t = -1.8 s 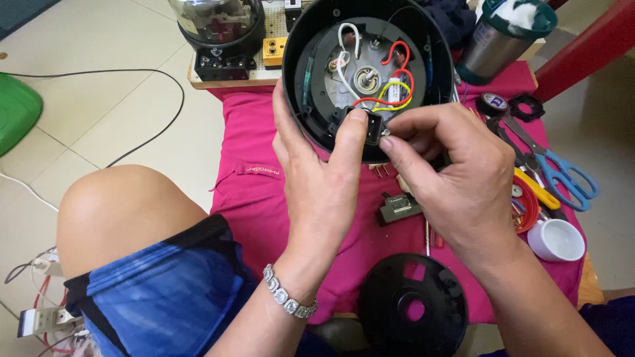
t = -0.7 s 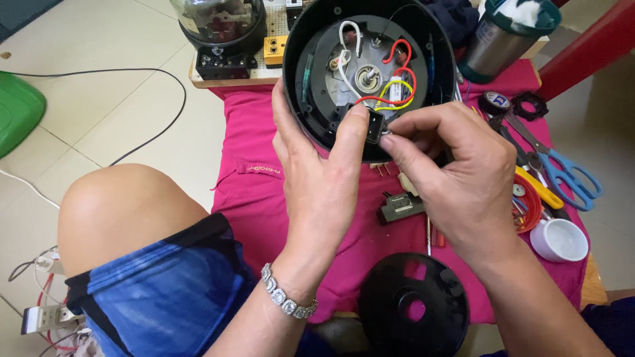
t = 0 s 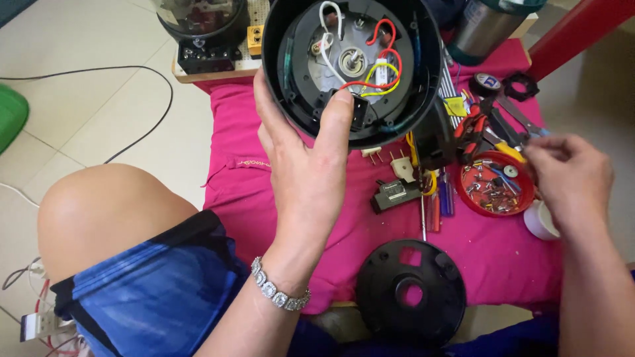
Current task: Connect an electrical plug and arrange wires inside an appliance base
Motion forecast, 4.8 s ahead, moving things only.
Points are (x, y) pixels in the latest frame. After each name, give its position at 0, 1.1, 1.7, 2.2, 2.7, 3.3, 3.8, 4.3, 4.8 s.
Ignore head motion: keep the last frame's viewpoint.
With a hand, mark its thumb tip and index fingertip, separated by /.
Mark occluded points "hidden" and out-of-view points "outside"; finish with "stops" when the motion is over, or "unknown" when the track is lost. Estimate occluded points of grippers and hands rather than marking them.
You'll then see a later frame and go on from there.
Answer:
right hand: (534, 153)/(537, 148) (541, 177)/(528, 171) (544, 188)/(523, 180) (549, 195)/(516, 197) (517, 187)/(509, 192) (524, 188)/(505, 183) (516, 176)/(512, 177) (499, 176)/(494, 173) (496, 176)/(486, 166)

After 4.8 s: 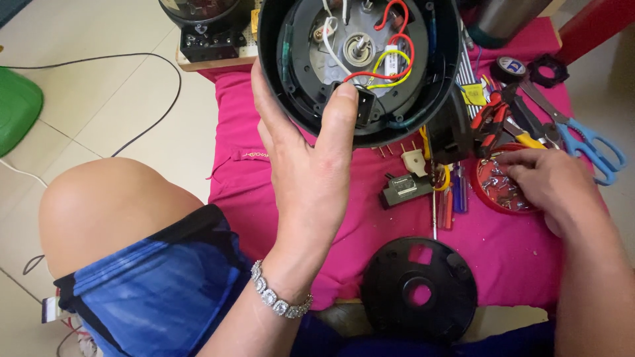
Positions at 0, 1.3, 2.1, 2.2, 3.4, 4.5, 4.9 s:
small silver screw: hidden (433, 102) hidden hidden (370, 114) stops
left hand: (350, 98)/(264, 56) (344, 97)/(256, 60) (340, 96)/(249, 60) stops
right hand: (513, 170)/(502, 159) (456, 111)/(454, 92) (384, 120)/(385, 120) (383, 121)/(382, 116) (375, 128)/(381, 105) stops

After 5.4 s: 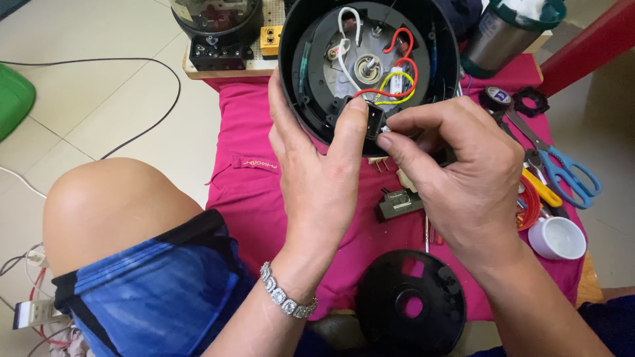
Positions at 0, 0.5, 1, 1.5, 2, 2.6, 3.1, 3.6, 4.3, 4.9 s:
black six-pin connector socket: (368, 119) (369, 119) (370, 120) (371, 122) (375, 121) (370, 121) (368, 118) (360, 113) (365, 110) (362, 101)
left hand: (360, 112)/(277, 71) (360, 111)/(277, 70) (365, 111)/(282, 73) (367, 113)/(288, 67) (372, 113)/(294, 68) (365, 110)/(286, 71) (364, 110)/(286, 71) (381, 135)/(355, 60) (366, 138)/(373, 85) (364, 125)/(370, 75)
right hand: (388, 141)/(395, 123) (393, 139)/(396, 124) (535, 172)/(539, 171) (507, 181)/(511, 182) (514, 180)/(523, 175) (391, 143)/(396, 119) (388, 136)/(393, 122) (390, 132)/(390, 116) (396, 137)/(396, 111) (545, 177)/(545, 168)

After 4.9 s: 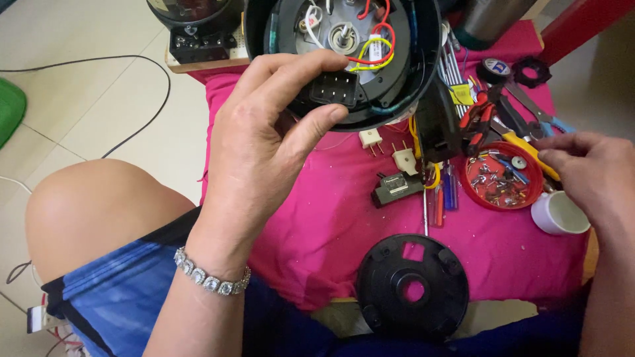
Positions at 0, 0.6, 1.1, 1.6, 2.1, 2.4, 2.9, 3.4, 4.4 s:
long silver screw: hidden hidden hidden hidden (504, 123) (505, 122) (475, 107) (433, 86) (367, 94)
right hand: (548, 154)/(547, 144) (497, 179)/(490, 177) (494, 185)/(492, 184) (485, 181)/(480, 174) (506, 139)/(519, 114) (510, 137)/(522, 107) (519, 158)/(518, 150) (446, 97)/(451, 72) (383, 104)/(373, 79)

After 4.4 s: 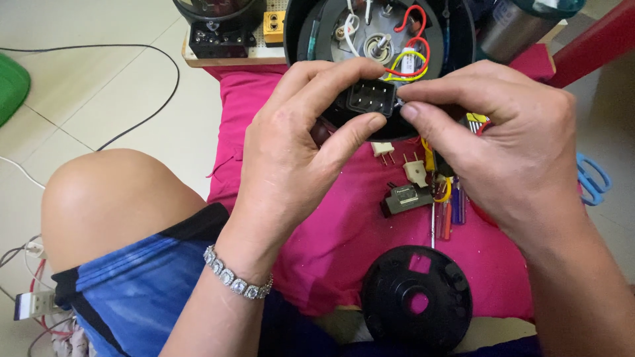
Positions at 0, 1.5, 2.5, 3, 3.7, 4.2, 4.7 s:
right hand: (415, 113)/(408, 88) (415, 117)/(413, 96) (412, 114)/(412, 99) (410, 120)/(412, 99) (415, 119)/(414, 105) (412, 120)/(415, 102) (412, 124)/(415, 99)

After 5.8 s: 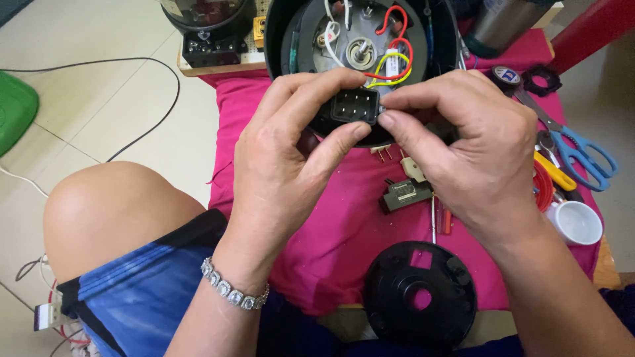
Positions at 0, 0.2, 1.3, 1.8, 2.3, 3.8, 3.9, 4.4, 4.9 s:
long silver screw: (382, 109) (382, 110) (437, 86) hidden hidden hidden hidden hidden hidden
right hand: (391, 119)/(391, 98) (392, 118)/(394, 103) (443, 97)/(452, 78) (508, 170)/(517, 175) (503, 174)/(508, 175) (497, 175)/(508, 179) (491, 178)/(502, 184) stops

